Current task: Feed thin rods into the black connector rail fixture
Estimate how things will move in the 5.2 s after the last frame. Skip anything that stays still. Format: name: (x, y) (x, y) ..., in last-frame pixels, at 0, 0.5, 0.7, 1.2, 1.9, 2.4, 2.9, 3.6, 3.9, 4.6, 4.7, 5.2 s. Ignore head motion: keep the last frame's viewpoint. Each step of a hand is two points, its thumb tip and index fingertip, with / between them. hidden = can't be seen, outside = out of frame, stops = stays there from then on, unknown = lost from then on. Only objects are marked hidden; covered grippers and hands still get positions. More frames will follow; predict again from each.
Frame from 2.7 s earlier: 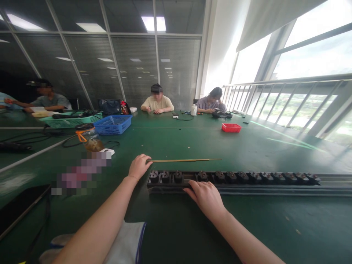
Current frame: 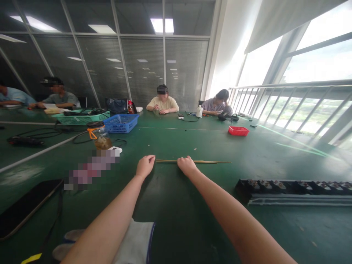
black connector rail fixture: (325, 191) (325, 191) (325, 191) (325, 191) (325, 191) (325, 191) (325, 191) (325, 191) (325, 191) (331, 191) (322, 191) (261, 188)
long thin wooden rod: (193, 161) (259, 152) (302, 175) (298, 181) (294, 182) (294, 183) (295, 181) (297, 182) (297, 182) (283, 179) (277, 179) (228, 177)
thin wooden rod: (187, 162) (251, 154) (291, 175) (287, 181) (285, 182) (285, 183) (286, 181) (287, 182) (287, 182) (275, 179) (268, 178) (216, 176)
short thin wooden rod: (180, 162) (245, 155) (283, 175) (278, 181) (276, 182) (276, 183) (276, 182) (278, 182) (278, 182) (266, 179) (257, 178) (204, 176)
right hand: (176, 170)/(177, 163) (263, 159)/(250, 151) (312, 185)/(291, 171) (305, 193)/(285, 178) (304, 196)/(283, 177) (303, 194)/(281, 179) (300, 193)/(280, 177) (301, 193)/(281, 177) (304, 197)/(298, 181) (277, 195)/(278, 192) (265, 195)/(267, 193) (205, 192)/(214, 194)

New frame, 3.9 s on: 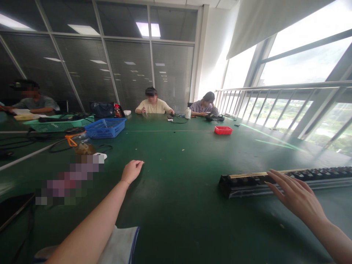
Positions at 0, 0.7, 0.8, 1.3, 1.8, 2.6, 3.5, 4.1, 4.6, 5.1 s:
black connector rail fixture: (311, 179) (286, 178) (279, 179) (232, 181) (225, 181) (228, 181) stops
long thin wooden rod: (266, 173) (255, 172) (250, 172) (209, 174) (202, 174) (205, 172) (187, 163) stops
thin wooden rod: (259, 175) (249, 173) (243, 172) (198, 174) (191, 175) (195, 175) (195, 175) (198, 174) (185, 166) (178, 164)
short thin wooden rod: (252, 175) (242, 173) (234, 173) (187, 176) (180, 175) (183, 177) stops
left hand: (142, 162)/(144, 164) (142, 162)/(144, 164) (142, 162)/(144, 164) (142, 162)/(144, 164) (156, 166)/(157, 167) (162, 172)/(161, 175) (153, 163)/(155, 164) (161, 174)/(159, 177) (156, 164)/(156, 167) (152, 160)/(153, 159)
right hand: (271, 186)/(267, 172) (250, 186)/(252, 184) (240, 187)/(243, 185) (187, 190)/(196, 192) (182, 191)/(184, 188) (186, 190)/(188, 189) stops

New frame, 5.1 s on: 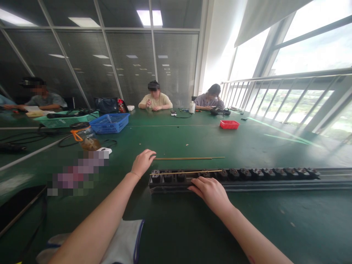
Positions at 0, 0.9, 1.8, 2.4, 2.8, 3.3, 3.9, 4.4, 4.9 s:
black connector rail fixture: (234, 177) (234, 177) (234, 177) (297, 178) (314, 179) stops
long thin wooden rod: (190, 158) (190, 158) (190, 158) (190, 158) (190, 158) (187, 159) (188, 159) (271, 151) (288, 172)
thin wooden rod: (183, 159) (183, 159) (183, 159) (183, 159) (183, 159) (180, 160) (182, 160) (263, 153) (279, 172)
short thin wooden rod: (186, 172) (190, 172) (177, 160) (173, 160) (173, 160) (174, 160) (175, 161) (256, 155) (272, 172)
left hand: (155, 155)/(156, 154) (164, 172)/(164, 175) (155, 159)/(156, 159) (144, 159)/(147, 159) (144, 159)/(148, 159) stops
right hand: (191, 186)/(193, 184) (191, 187)/(192, 184) (192, 186)/(194, 185) (262, 186)/(259, 182) (291, 187)/(284, 178) (181, 163)/(180, 162) (171, 166)/(172, 160) (270, 159)/(256, 150) (285, 183)/(273, 168)

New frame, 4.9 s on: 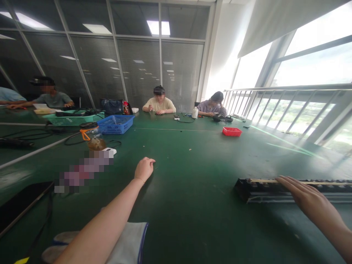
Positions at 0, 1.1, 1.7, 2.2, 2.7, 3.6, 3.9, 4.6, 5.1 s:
black connector rail fixture: (327, 191) (324, 189) (276, 188) (240, 186) stops
long thin wooden rod: (291, 182) (295, 182) (245, 180) (218, 178) (221, 177) (196, 164) stops
thin wooden rod: (283, 181) (287, 181) (235, 179) (206, 177) (207, 178) (207, 178) (207, 178) (211, 178) (192, 166)
short thin wooden rod: (276, 181) (280, 182) (226, 178) (196, 177) stops
left hand: (151, 162)/(155, 163) (151, 163)/(155, 163) (151, 163)/(155, 163) (170, 169)/(170, 171) (170, 173)/(168, 174) (160, 163)/(162, 165) (167, 161)/(167, 162) (171, 166)/(169, 168) (164, 163)/(163, 165)
right hand: (290, 193)/(276, 177) (290, 192)/(291, 190) (227, 191)/(231, 190) (192, 191)/(196, 190) (198, 192)/(195, 188) stops

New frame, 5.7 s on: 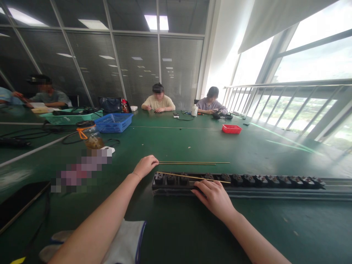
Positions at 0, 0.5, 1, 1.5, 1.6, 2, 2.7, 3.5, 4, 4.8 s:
black connector rail fixture: (238, 183) (238, 183) (238, 183) (238, 183) (238, 183) (238, 183) (238, 183) (297, 191) (326, 191) (335, 191)
short thin wooden rod: (194, 177) (197, 179) (184, 160) (181, 163) stops
left hand: (159, 163)/(159, 165) (169, 176)/(169, 176) (160, 160)/(160, 162) (159, 163)/(159, 164) stops
right hand: (195, 190)/(194, 186) (195, 191)/(194, 187) (195, 190)/(194, 186) (195, 190)/(194, 186) (195, 190)/(194, 186) (194, 190)/(193, 186) (194, 190)/(194, 186) (256, 197)/(251, 193) (288, 190)/(278, 180) unknown

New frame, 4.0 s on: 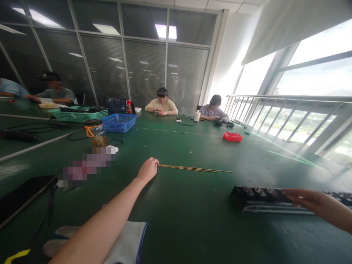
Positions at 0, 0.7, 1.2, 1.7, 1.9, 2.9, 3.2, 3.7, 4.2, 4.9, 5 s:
black connector rail fixture: (325, 202) (333, 202) (333, 202) (333, 202) (333, 202) (333, 202) (333, 202) (333, 203) (279, 192) (240, 189) (240, 189)
long thin wooden rod: (195, 169) (196, 169) (205, 154) (298, 191) (293, 191) (292, 190) (292, 190) (289, 190) (249, 181) (214, 179) (214, 179)
thin wooden rod: (188, 169) (189, 169) (199, 154) (288, 191) (283, 190) (283, 190) (283, 190) (280, 190) (238, 180) (204, 179) (204, 179)
short thin wooden rod: (181, 169) (182, 168) (194, 153) (280, 190) (274, 189) (275, 190) (275, 190) (272, 189) (229, 179) (195, 179) (195, 179)
left hand: (156, 163)/(159, 165) (156, 165)/(158, 168) (151, 161)/(154, 160) (152, 161)/(156, 159) (153, 161)/(156, 160) (154, 162)/(157, 161) (154, 162)/(157, 161) (155, 161)/(158, 161) (156, 162)/(159, 161) (177, 170)/(175, 171) (178, 174)/(176, 176)

